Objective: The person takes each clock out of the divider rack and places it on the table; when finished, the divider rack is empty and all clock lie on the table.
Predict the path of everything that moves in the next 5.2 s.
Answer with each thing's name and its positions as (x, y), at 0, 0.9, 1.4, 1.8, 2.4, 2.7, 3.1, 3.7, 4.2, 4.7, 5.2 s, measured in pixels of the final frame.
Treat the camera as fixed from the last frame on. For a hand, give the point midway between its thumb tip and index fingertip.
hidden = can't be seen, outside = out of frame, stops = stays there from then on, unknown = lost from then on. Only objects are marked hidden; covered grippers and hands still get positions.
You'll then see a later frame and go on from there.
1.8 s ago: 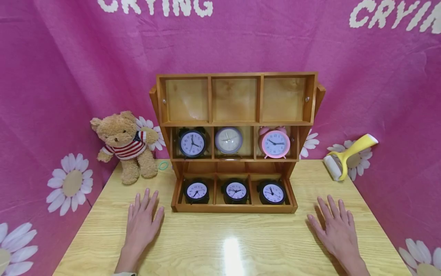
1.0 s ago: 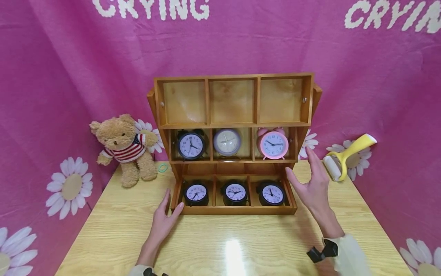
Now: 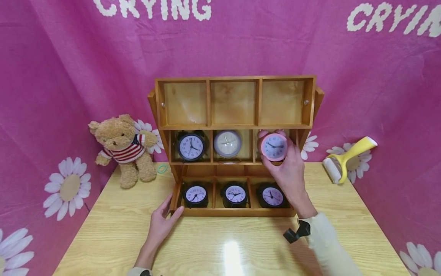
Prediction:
pink alarm clock: (274, 146) (274, 146) (278, 147) (284, 157) (306, 185) (317, 189) (320, 188) (309, 178) (305, 174) stops
right hand: (273, 147) (273, 147) (277, 149) (284, 159) (306, 186) (318, 190) (318, 189) (306, 180) (301, 176) (301, 172) (307, 169)

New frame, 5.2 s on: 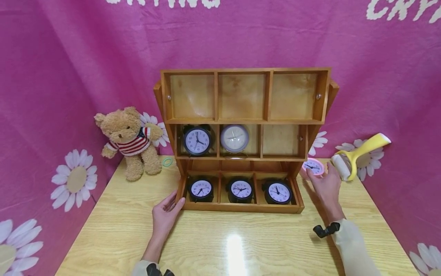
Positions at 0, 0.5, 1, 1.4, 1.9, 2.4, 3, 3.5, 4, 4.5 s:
right hand: (314, 166) (324, 161) (303, 156) (285, 154) (269, 148) (248, 143) (239, 140) stops

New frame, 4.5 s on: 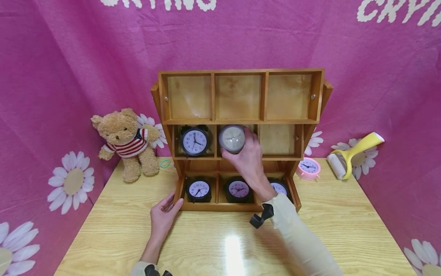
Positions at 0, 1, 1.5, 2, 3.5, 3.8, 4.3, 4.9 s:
round lavender clock: (232, 138) (243, 145) (262, 158) (298, 166) (328, 187) (334, 188) (346, 191) (351, 193)
right hand: (234, 139) (244, 146) (263, 159) (298, 166) (327, 185) (332, 187) (345, 189) (350, 190)

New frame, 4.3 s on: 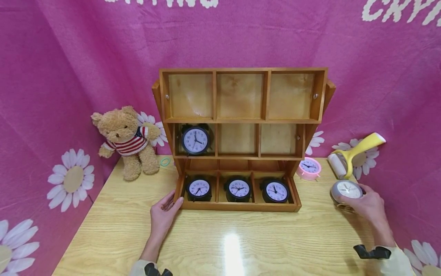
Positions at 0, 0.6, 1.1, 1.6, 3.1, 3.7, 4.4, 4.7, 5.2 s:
right hand: (345, 190) (351, 190) (354, 185) (348, 172) (257, 160) (224, 151) (206, 145) (203, 143) (199, 142)

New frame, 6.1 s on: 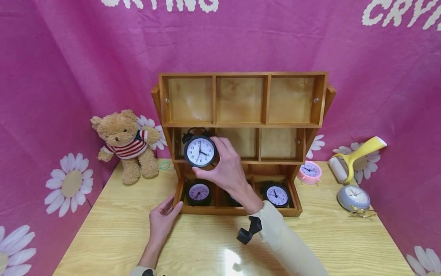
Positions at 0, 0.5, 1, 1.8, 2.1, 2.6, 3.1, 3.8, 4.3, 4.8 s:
black twin-bell alarm clock: (201, 151) (217, 166) (242, 179) (307, 201) (321, 201) (326, 199) (324, 199) stops
right hand: (205, 154) (219, 169) (245, 180) (310, 204) (323, 204) (328, 198) (325, 199) (325, 199) (317, 189) (293, 199)

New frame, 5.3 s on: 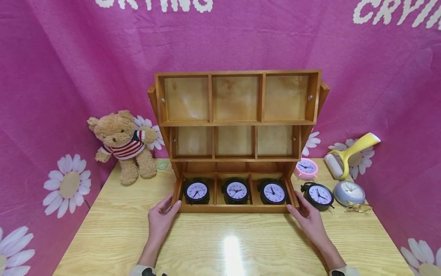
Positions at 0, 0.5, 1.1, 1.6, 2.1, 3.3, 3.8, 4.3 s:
left hand: (181, 195) (180, 195) (189, 185) (196, 188) (200, 189) (203, 189) stops

